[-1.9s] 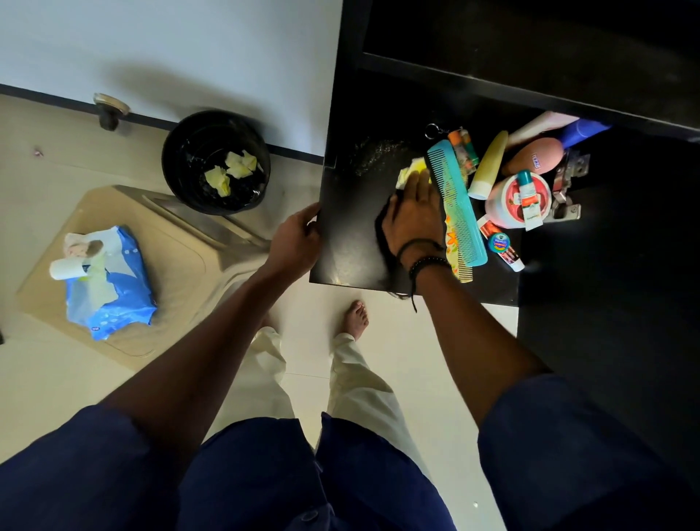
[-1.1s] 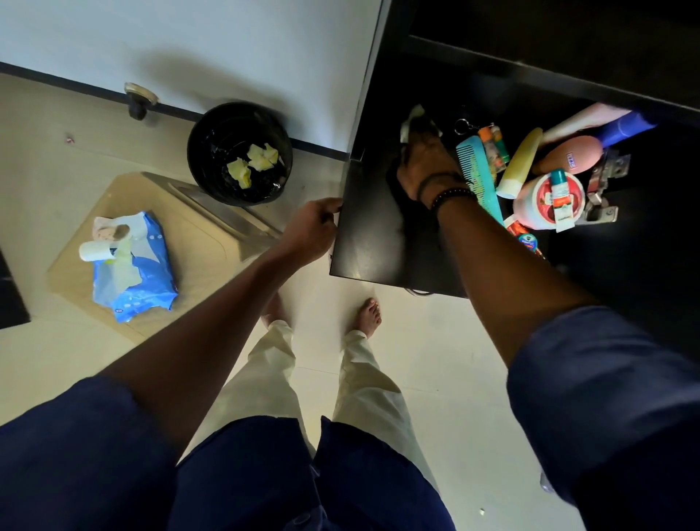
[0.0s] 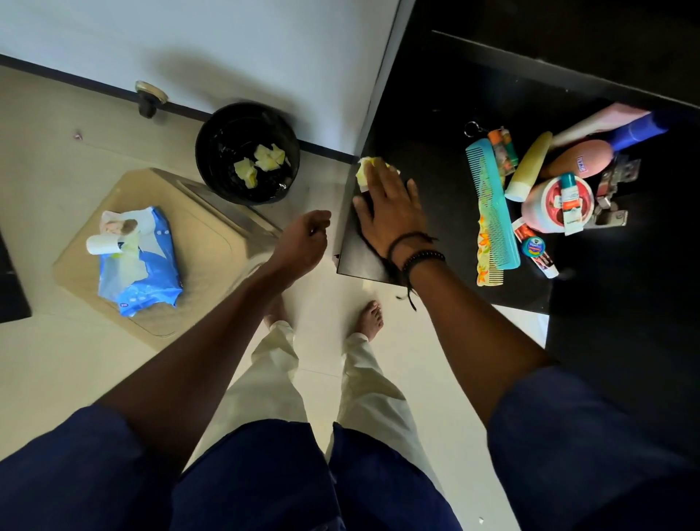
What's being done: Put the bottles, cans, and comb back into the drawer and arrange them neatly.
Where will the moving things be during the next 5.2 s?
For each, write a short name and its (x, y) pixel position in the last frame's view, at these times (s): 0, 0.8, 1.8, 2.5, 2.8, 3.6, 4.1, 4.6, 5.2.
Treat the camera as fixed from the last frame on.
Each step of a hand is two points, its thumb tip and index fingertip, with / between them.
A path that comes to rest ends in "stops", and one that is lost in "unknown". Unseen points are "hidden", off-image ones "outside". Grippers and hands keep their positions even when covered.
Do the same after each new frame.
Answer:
crumpled yellow wipe: (369, 172) (447, 191) (435, 126) (366, 162) (343, 228) (444, 256) (417, 137) (384, 128) (345, 196)
left hand: (315, 233)/(327, 216) (353, 232)/(359, 236) (340, 230)/(357, 208) (325, 239)/(329, 219) (338, 230)/(345, 213) (344, 231)/(357, 211) (347, 216)/(360, 194) (340, 225)/(360, 201) (336, 231)/(344, 209)
right hand: (359, 199)/(370, 165) (459, 213)/(475, 186) (431, 156)/(447, 118) (379, 192)/(384, 160) (371, 265)/(362, 240) (442, 289)/(461, 264) (419, 175)/(432, 139) (382, 166)/(386, 137) (357, 229)/(352, 210)

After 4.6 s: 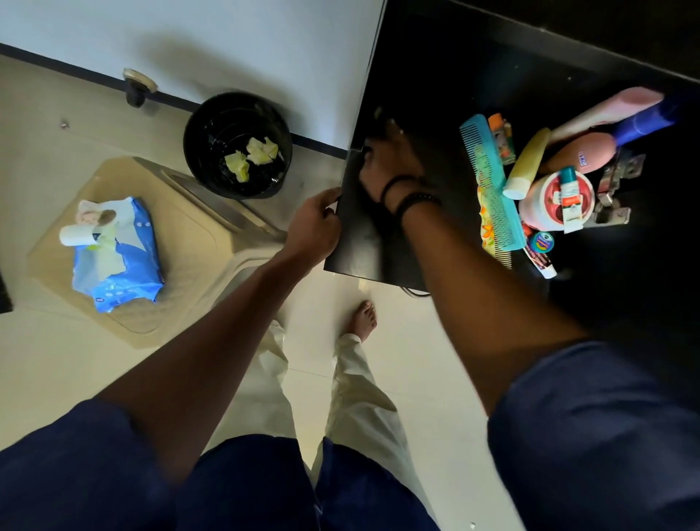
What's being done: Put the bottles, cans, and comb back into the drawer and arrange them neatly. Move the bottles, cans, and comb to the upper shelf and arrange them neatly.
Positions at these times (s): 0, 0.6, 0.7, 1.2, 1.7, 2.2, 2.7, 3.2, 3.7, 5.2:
crumpled yellow wipe: (380, 123) (338, 192) (354, 240) (406, 198) (326, 222) (272, 149) stops
pale pink lotion bottle: (605, 113) (605, 113) (605, 113) (605, 113) (605, 113) (605, 113) (605, 113) (605, 113) (605, 113) (623, 180)
dark blue bottle: (644, 123) (644, 123) (644, 123) (644, 123) (644, 123) (644, 123) (644, 123) (644, 123) (639, 130) (676, 171)
left hand: (327, 218)/(349, 194) (322, 224)/(332, 202) (327, 232)/(334, 209) (313, 257)/(319, 229) (256, 252)/(264, 230) (205, 228)/(213, 207) (347, 235)/(354, 215) (423, 238)/(428, 219) (444, 241)/(443, 220) (619, 178)/(649, 125)
right hand: (374, 158)/(378, 127) (345, 223)/(340, 203) (363, 267)/(354, 243) (401, 217)/(402, 205) (300, 230)/(296, 218) (252, 162)/(254, 162) (458, 222)/(469, 215) (547, 211)/(599, 195) (602, 156)/(658, 149) (687, 195)/outside

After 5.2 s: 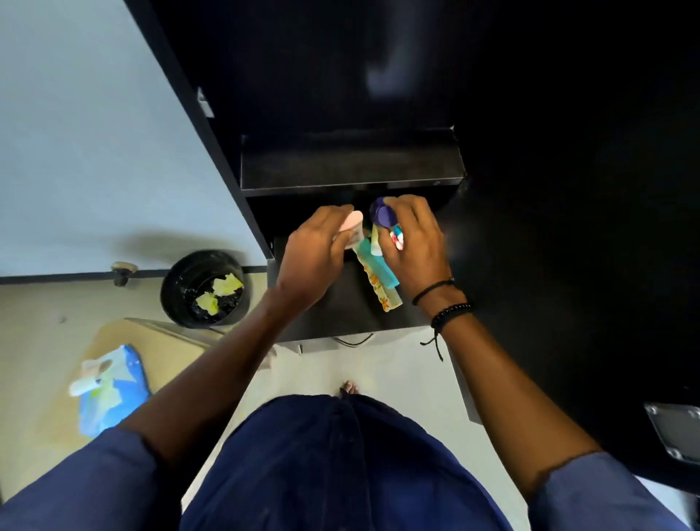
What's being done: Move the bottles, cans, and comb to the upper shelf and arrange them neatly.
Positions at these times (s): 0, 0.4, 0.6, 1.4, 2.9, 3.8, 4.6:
pale pink lotion bottle: (352, 228) (282, 164) (214, 100) hidden hidden hidden hidden
dark blue bottle: (383, 216) (334, 177) (289, 125) hidden hidden hidden hidden
left hand: (344, 228)/(346, 205) (279, 149)/(269, 92) (214, 54)/outside unknown
right hand: (381, 225)/(388, 202) (326, 169)/(347, 110) (266, 95)/outside unknown

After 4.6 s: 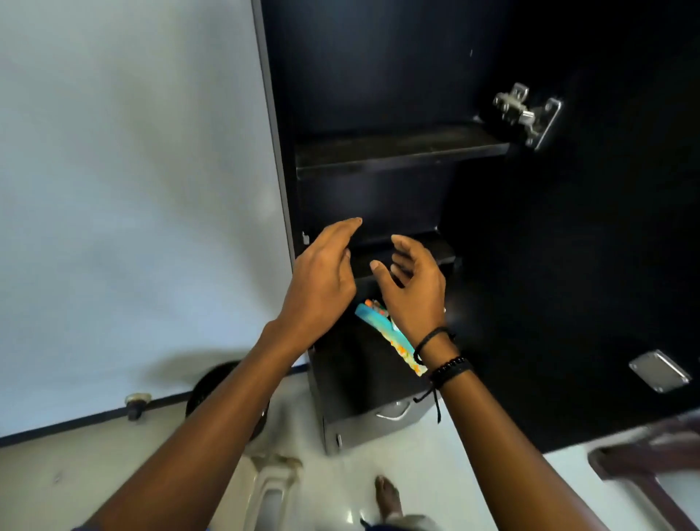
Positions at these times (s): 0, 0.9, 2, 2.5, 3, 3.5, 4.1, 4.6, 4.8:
round pink and white jar: hidden (421, 316) (391, 315) (364, 287) (321, 248) (320, 252) stops
small white tube with teal cap: (421, 314) (421, 314) (402, 312) (452, 384) hidden hidden hidden hidden hidden
left hand: (347, 255)/(357, 221) (386, 335)/(382, 314) (390, 313)/(381, 311) (348, 288)/(353, 292) (318, 286)/(325, 292) (320, 294)/(324, 295) (355, 350)/(354, 356) (407, 473)/(395, 463) (431, 517)/(418, 505)
right hand: (376, 268)/(392, 243) (421, 341)/(430, 319) (385, 330)/(393, 293) (364, 309)/(370, 268) (314, 270)/(326, 237) (315, 275)/(328, 240) (368, 331)/(387, 320) (437, 510)/(442, 468) outside/(459, 513)

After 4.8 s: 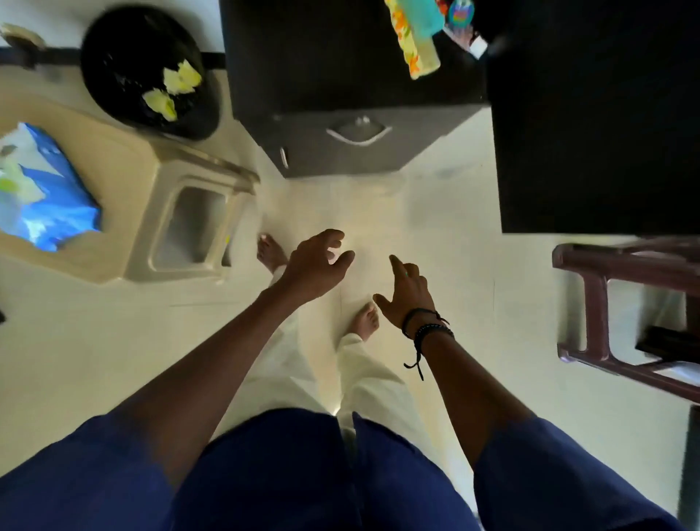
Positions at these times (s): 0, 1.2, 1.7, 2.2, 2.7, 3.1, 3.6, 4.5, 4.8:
small white tube with teal cap: hidden (403, 285) (365, 277) (357, 218) (381, 71) (381, 19) (373, 33) stops
pair of teal and yellow combs: (413, 24) (413, 24) (413, 24) (413, 24) (413, 24) (413, 24) outside outside outside
left hand: (356, 257)/(347, 242) (370, 287)/(367, 278) (349, 276)/(344, 264) (313, 211)/(303, 197) (337, 105)/(322, 79) (327, 54)/(320, 29) (326, 13)/outside (342, 13)/outside outside
right hand: (379, 299)/(396, 259) (399, 284)/(405, 289) (362, 277)/(369, 279) (349, 221)/(365, 227) (380, 90)/(387, 78) (382, 29)/(389, 18) (403, 5)/outside outside outside

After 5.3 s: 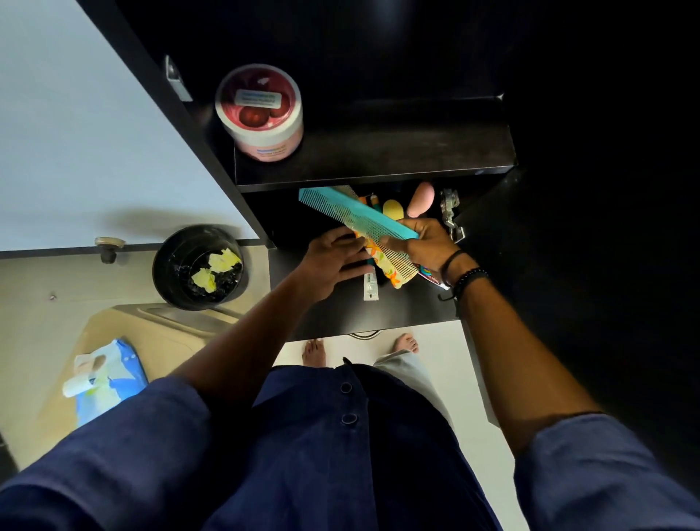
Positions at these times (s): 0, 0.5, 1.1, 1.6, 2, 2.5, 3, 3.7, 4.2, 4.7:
pair of teal and yellow combs: (362, 227) (353, 219) (361, 225) (396, 177) (449, 35) outside outside outside outside hidden
left hand: (361, 242)/(363, 234) (351, 232)/(348, 221) (351, 222)/(350, 217) (345, 184)/(329, 165) (315, 23)/outside unknown
right hand: (382, 243)/(381, 232) (386, 242)/(390, 237) (399, 259)/(407, 235) (493, 201)/(517, 170) (699, 46)/outside outside outside outside (453, 178)/(497, 121) (411, 261)/(434, 223)

